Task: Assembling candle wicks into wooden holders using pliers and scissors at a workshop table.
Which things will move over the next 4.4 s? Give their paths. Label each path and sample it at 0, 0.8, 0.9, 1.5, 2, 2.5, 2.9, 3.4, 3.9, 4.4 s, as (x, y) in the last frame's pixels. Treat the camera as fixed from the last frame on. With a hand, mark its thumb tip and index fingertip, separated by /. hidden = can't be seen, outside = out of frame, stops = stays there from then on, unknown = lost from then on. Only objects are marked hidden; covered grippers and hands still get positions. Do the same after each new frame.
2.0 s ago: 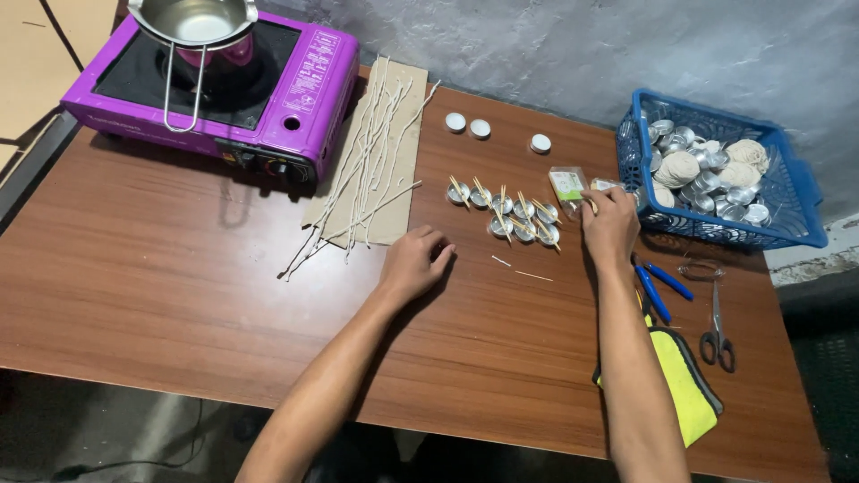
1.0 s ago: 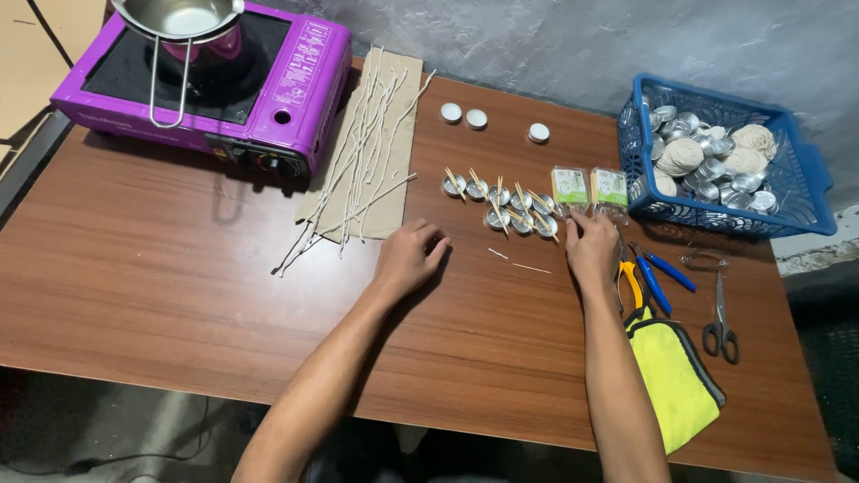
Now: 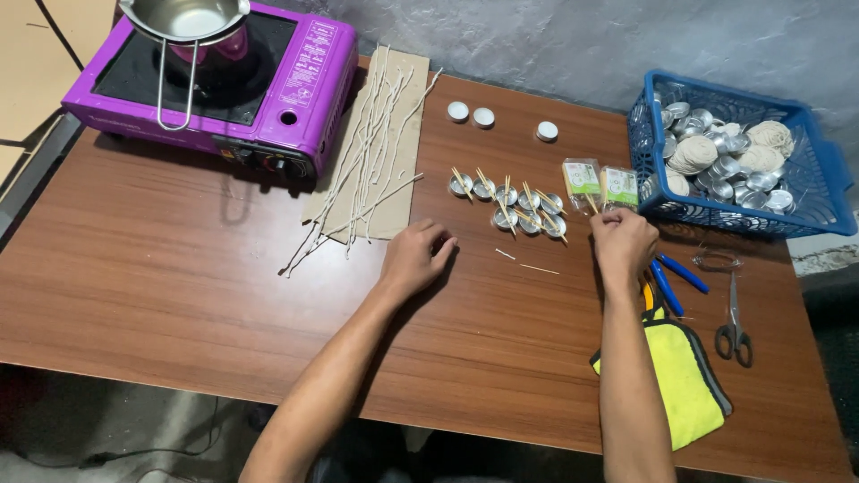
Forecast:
wooden toothpick: (593, 205) (612, 226) (601, 225) (533, 277) (535, 271) (534, 274) (505, 279) stops
wooden toothpick: (540, 268) (540, 268) (540, 268) (540, 268) (536, 269) (534, 273) (505, 280) stops
left hand: (452, 241)/(448, 242) (452, 241)/(447, 242) (452, 241)/(447, 242) (468, 257)/(467, 252) (467, 257)/(464, 254) (468, 257)/(467, 252) (481, 273)/(483, 268) (482, 279)/(479, 278) stops
right hand: (604, 219)/(603, 219) (621, 240)/(625, 239) (615, 242)/(619, 241) (553, 287)/(556, 280) (544, 276)/(544, 271) (541, 279)/(545, 278) (523, 283)/(518, 281) (516, 281)/(511, 278) stops

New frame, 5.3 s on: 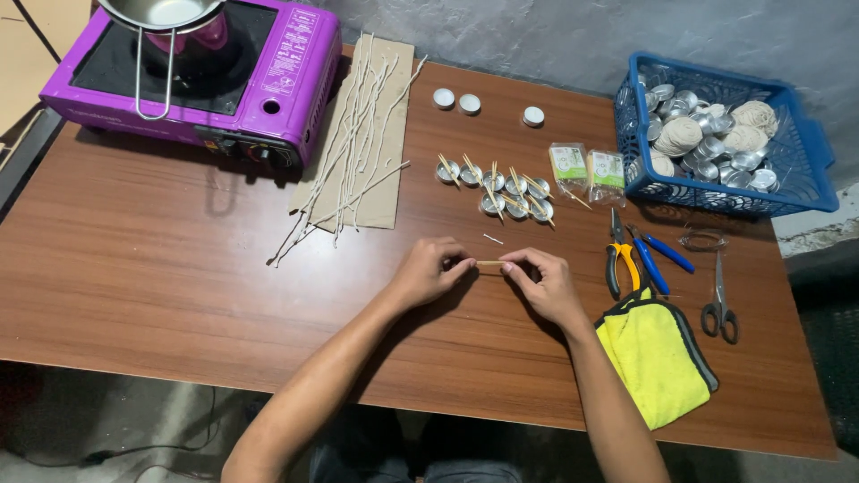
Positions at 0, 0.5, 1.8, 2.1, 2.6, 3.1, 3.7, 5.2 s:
wooden toothpick: (490, 263) (490, 262) (488, 243) (488, 245) (489, 251) (492, 251) (487, 258) (490, 261)
wooden toothpick: (490, 263) (490, 262) (488, 244) (488, 248) (489, 254) (493, 254) (487, 259) (490, 262)
short white wick piece: (493, 239) (493, 239) (526, 236) (511, 246) (505, 251) (496, 250) (496, 255) (496, 258)
right hand: (506, 265)/(500, 261) (504, 263)/(499, 262) (536, 239)/(531, 236) (518, 247)/(513, 247) (509, 252)/(504, 250) (498, 258)/(493, 249) (498, 262)/(494, 253) (499, 265)/(494, 259)

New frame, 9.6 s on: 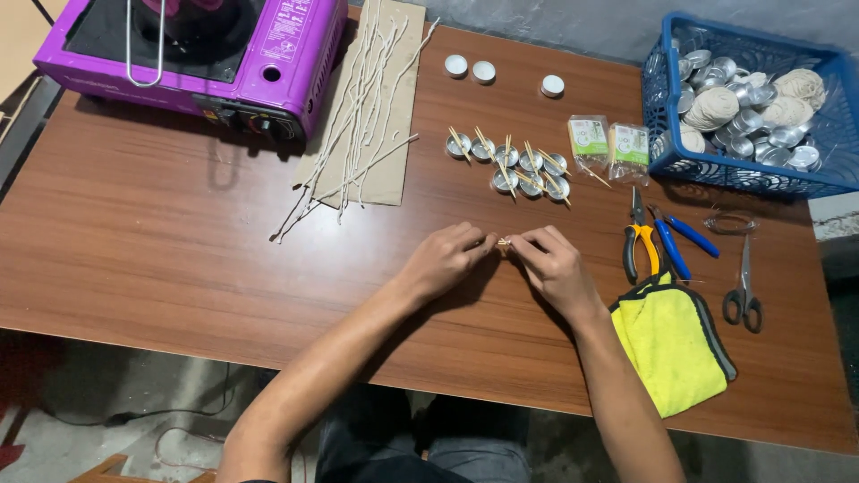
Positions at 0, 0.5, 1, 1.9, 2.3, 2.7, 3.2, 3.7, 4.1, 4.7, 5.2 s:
wooden toothpick: (503, 241) (500, 242) (502, 243) (499, 244) (495, 230) (493, 229) (495, 230) (514, 246) (522, 258) stops
wooden toothpick: (503, 243) (500, 243) (502, 245) (499, 245) (495, 233) (493, 232) (494, 233) (514, 249) (522, 260) stops
short white wick piece: (506, 240) (501, 242) (503, 243) (500, 242) (492, 230) (491, 229) (492, 231) (511, 246) (519, 256) stops
coil of thin wire: (730, 223) (730, 223) (730, 223) (730, 223) (730, 223) (730, 223) (728, 244) (736, 264) stops
left hand: (488, 244)/(488, 245) (486, 248)/(489, 246) (486, 246)/(492, 239) (482, 252)/(488, 249) (469, 242)/(477, 237) (469, 242)/(474, 241) (478, 246)/(478, 242) (490, 263)/(494, 260) (501, 268)/(507, 268) stops
right hand: (512, 249)/(506, 243) (512, 248)/(506, 244) (513, 247)/(507, 245) (507, 245)/(502, 241) (598, 220)/(593, 210) (654, 292)/(642, 284) (668, 290)/(665, 279) (593, 271)/(590, 256) (549, 270)/(547, 247) (530, 269)/(523, 252) (526, 263)/(520, 249)

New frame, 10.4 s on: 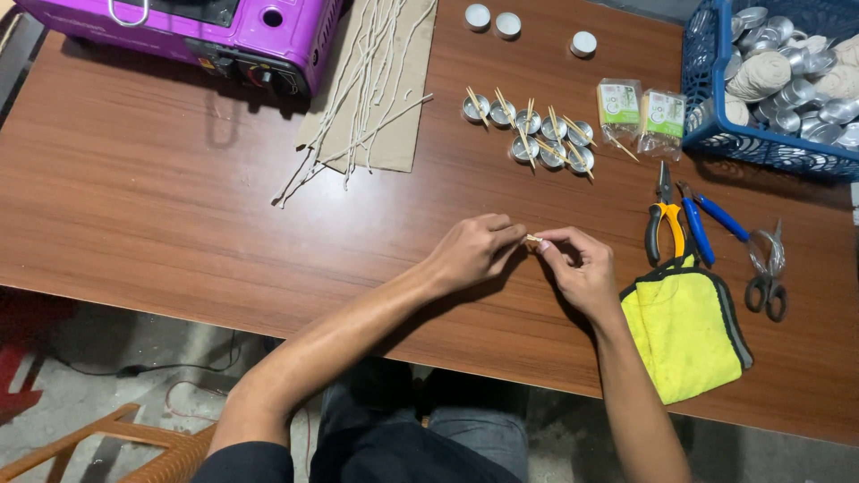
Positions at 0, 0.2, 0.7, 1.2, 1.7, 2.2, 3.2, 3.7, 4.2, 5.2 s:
wooden toothpick: (533, 239) (532, 240) (532, 235) (542, 237) (543, 261) (531, 232) (532, 246) (536, 241) (530, 240) (540, 227)
wooden toothpick: (533, 240) (532, 242) (532, 236) (542, 238) (543, 263) (531, 235) (532, 247) (536, 244) (530, 242) (540, 230)
short white wick piece: (534, 240) (533, 242) (533, 236) (538, 236) (539, 258) (530, 232) (533, 245) (533, 240) (529, 238) (537, 229)
left hand: (517, 244)/(525, 242) (516, 244)/(524, 242) (516, 240)/(527, 237) (521, 237)/(534, 233) (518, 261)/(534, 262) (508, 233)/(511, 240) (514, 248)/(517, 257) (516, 241)/(516, 249) (509, 243)/(513, 251) (519, 231)/(522, 237)
right hand: (541, 244)/(533, 237) (543, 247)/(535, 238) (544, 246)/(536, 230) (537, 246)/(535, 229) (543, 252)/(542, 249) (539, 254)/(529, 247) (545, 248)/(541, 252) (540, 261)/(530, 256) (538, 260)/(533, 258) (705, 225)/(701, 212)

